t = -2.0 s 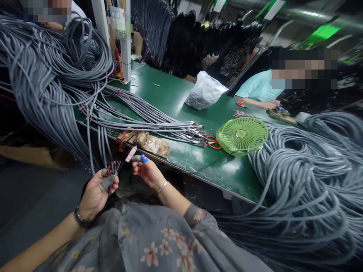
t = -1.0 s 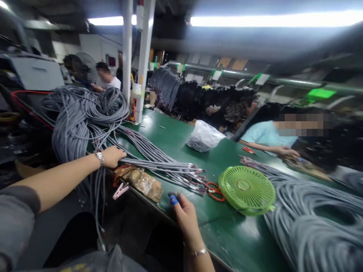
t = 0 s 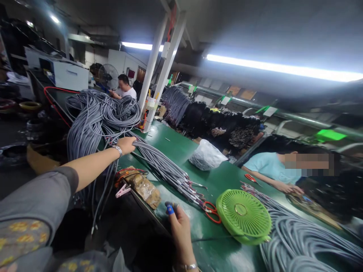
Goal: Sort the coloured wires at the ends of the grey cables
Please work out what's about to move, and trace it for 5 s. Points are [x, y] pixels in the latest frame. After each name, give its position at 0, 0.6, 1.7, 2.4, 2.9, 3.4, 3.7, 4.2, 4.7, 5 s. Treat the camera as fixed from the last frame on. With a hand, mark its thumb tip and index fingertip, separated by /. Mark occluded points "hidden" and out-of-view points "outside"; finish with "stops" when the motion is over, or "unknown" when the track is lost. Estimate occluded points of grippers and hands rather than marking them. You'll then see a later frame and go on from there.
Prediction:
grey cable bunch with white sleeves and coloured wires: [162, 162] [164, 158] [145, 223] [90, 215] [58, 226] [52, 228] [56, 212] [46, 217] [43, 208] [48, 196]
left hand: [131, 148]/[134, 148] [143, 158]/[143, 157] [142, 247]/[130, 244] [95, 224]/[91, 239] [72, 234]/[80, 237] [70, 233]/[81, 226] [65, 220]/[69, 234] unknown

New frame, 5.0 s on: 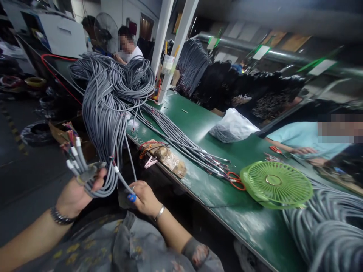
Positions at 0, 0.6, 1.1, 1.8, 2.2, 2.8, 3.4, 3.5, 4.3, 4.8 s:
grey cable bunch with white sleeves and coloured wires: [82, 168] [121, 175] [135, 180] [125, 178] [122, 175] [125, 178] [127, 180] [125, 176] [129, 172] [130, 173]
left hand: [99, 174]/[96, 174] [140, 183]/[131, 190] [146, 195]/[135, 197] [140, 188]/[132, 191] [138, 183]/[131, 191] [138, 186]/[130, 193] [138, 190]/[131, 195] [138, 186]/[131, 189] [142, 184]/[129, 192] [143, 185]/[131, 194]
right hand: [127, 197]/[128, 199] [127, 201]/[128, 199] [135, 181]/[140, 184] [128, 180]/[136, 182] [145, 171]/[143, 177] [144, 169]/[145, 177] [131, 177]/[137, 184] [132, 176]/[138, 184] [145, 174]/[142, 179] [136, 173]/[141, 179]

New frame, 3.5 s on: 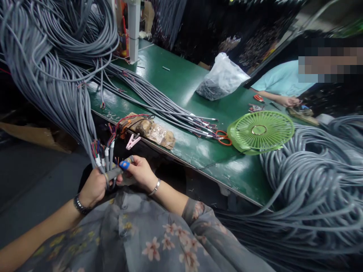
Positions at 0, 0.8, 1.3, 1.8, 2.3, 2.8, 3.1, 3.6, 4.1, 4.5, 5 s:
grey cable bunch with white sleeves and coloured wires: [106, 165] [109, 159] [110, 161] [108, 150] [115, 149] [111, 154] [111, 151] [113, 148] [108, 153] [111, 151] [106, 154]
left hand: [124, 171]/[118, 175] [127, 168]/[116, 179] [128, 169]/[118, 181] [120, 162]/[118, 161] [125, 160]/[121, 162] [124, 162]/[120, 163] [124, 160]/[120, 161] [124, 159]/[121, 160] [128, 159]/[118, 165] [129, 158]/[121, 163] [127, 159]/[118, 165]
right hand: [114, 162]/[125, 167] [129, 156]/[129, 161] [118, 158]/[127, 161] [138, 130]/[129, 145] [133, 127]/[125, 138] [134, 130]/[127, 142] [135, 131]/[129, 143] [136, 128]/[126, 140] [135, 132]/[129, 144] [133, 129]/[127, 140] [134, 133]/[128, 141]

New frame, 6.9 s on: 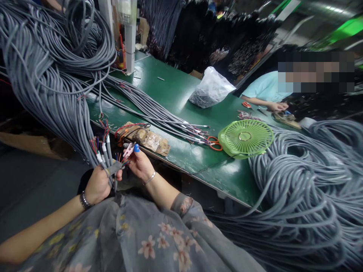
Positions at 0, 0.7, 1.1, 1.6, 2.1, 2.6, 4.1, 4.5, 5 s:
grey cable bunch with white sleeves and coloured wires: [105, 160] [102, 163] [105, 160] [106, 160] [103, 162] [103, 161] [112, 171] [106, 168] [104, 159]
left hand: [125, 164]/[118, 168] [123, 166]/[116, 167] [124, 166]/[118, 167] [125, 165]/[118, 167] [124, 165]/[116, 167] [123, 165]/[116, 166] [127, 176]/[114, 185] [126, 173]/[116, 181] [124, 166]/[117, 168]
right hand: [131, 139]/[126, 148] [131, 141]/[126, 149] [131, 140]/[124, 150] [132, 138]/[125, 151] [130, 142]/[126, 151] [133, 140]/[127, 151] [116, 171]/[124, 170] [118, 166]/[125, 169] [134, 141]/[127, 154]

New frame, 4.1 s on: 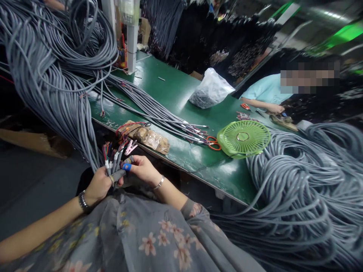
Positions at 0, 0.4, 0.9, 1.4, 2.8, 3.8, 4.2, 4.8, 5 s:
grey cable bunch with white sleeves and coloured wires: [113, 168] [107, 165] [106, 156] [110, 154] [115, 164] [111, 155] [114, 154] [109, 157] [109, 155]
left hand: [127, 173]/[115, 182] [127, 170]/[117, 178] [125, 163]/[118, 165] [128, 161]/[122, 163] [132, 170]/[125, 173] [127, 162]/[121, 164] [130, 162]/[124, 166] [128, 164]/[119, 164] [128, 162]/[120, 162]
right hand: [117, 168]/[125, 167] [119, 164]/[125, 166] [135, 139]/[128, 152] [133, 134]/[126, 145] [121, 166]/[129, 166] [132, 140]/[130, 151] [132, 134]/[127, 147] [131, 138]/[127, 147] [135, 137]/[128, 149]

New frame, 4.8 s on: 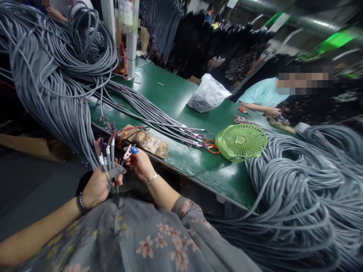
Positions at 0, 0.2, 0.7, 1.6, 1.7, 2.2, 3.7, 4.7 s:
left hand: [127, 168]/[118, 169] [127, 166]/[119, 166] [127, 166]/[120, 164] [125, 171]/[117, 171] [124, 169]/[115, 168] [127, 164]/[119, 165] [127, 172]/[117, 178] [126, 172]/[120, 176]
right hand: [130, 142]/[126, 151] [134, 141]/[127, 154] [133, 139]/[124, 149] [121, 166]/[127, 168] [125, 157]/[128, 164] [133, 139]/[124, 149] [120, 169]/[124, 166] [129, 160]/[134, 161]

